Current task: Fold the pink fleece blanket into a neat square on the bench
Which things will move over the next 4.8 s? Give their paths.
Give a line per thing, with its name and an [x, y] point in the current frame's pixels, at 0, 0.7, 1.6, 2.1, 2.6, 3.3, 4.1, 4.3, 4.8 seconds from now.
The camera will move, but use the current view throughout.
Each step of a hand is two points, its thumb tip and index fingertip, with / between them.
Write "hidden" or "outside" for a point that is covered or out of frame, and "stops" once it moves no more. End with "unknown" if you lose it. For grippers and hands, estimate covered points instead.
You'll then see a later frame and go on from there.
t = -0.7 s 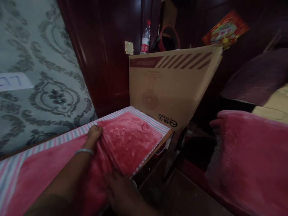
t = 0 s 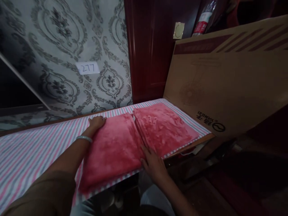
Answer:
pink fleece blanket: [136, 139] [137, 140] [136, 139] [132, 137] [132, 141] [114, 149] [112, 147] [113, 148] [113, 151]
left hand: [106, 118]/[103, 119] [96, 128]/[91, 125] [123, 140]/[126, 132] [155, 144]/[154, 129] [141, 127]/[144, 126] unknown
right hand: [143, 160]/[140, 145] [141, 156]/[138, 144] [179, 139]/[176, 133] [186, 129]/[191, 125] [171, 110]/[171, 101] [97, 179]/[89, 159] [103, 175]/[91, 165] [98, 180]/[93, 164] [116, 136]/[116, 126]

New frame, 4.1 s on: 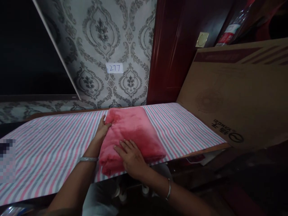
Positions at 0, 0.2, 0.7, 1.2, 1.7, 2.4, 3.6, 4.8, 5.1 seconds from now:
pink fleece blanket: [130, 138] [131, 138] [130, 142] [128, 141] [132, 140] [129, 143] [123, 120] [121, 145] [120, 143]
left hand: [113, 125]/[107, 116] [111, 123]/[103, 117] [127, 140]/[124, 129] [122, 132]/[121, 124] [127, 122]/[124, 115] [121, 119]/[116, 114] [100, 110]/[91, 97] [114, 155]/[111, 140] [116, 158]/[110, 141]
right hand: [123, 159]/[114, 149] [121, 162]/[117, 148] [133, 129]/[133, 121] [128, 134]/[128, 124] [118, 151]/[116, 137] [131, 122]/[132, 115] [147, 108]/[150, 98] [107, 126]/[105, 117] [103, 121]/[102, 117]

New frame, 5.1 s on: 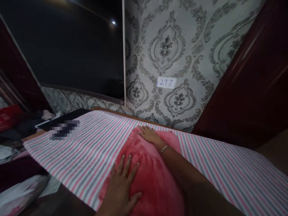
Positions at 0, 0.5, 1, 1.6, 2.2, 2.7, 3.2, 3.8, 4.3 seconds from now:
pink fleece blanket: [146, 171] [144, 170] [145, 170] [145, 184] [138, 182] [139, 127] [141, 158] [141, 162] [143, 162]
left hand: [137, 190]/[138, 164] [127, 179]/[125, 158] [119, 175]/[122, 165] [112, 197]/[122, 175] [106, 196]/[115, 187] [102, 139]/[106, 129] [99, 180]/[108, 168] [104, 173]/[107, 158] [100, 171]/[107, 160]
right hand: [137, 133]/[137, 127] [139, 131]/[142, 128] [142, 130]/[143, 128] [153, 125]/[153, 124] unknown

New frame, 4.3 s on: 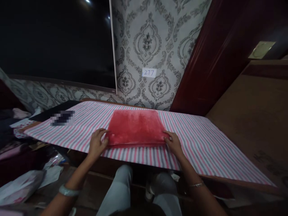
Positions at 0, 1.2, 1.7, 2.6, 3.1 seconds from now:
left hand: [107, 136]/[110, 131] [131, 122]/[128, 116] [126, 122]/[124, 117] [130, 135]/[127, 126] [118, 138]/[116, 130]
right hand: [164, 136]/[162, 130] [144, 119]/[148, 115] [147, 121]/[150, 117] [146, 131]/[148, 124] [157, 135]/[159, 127]

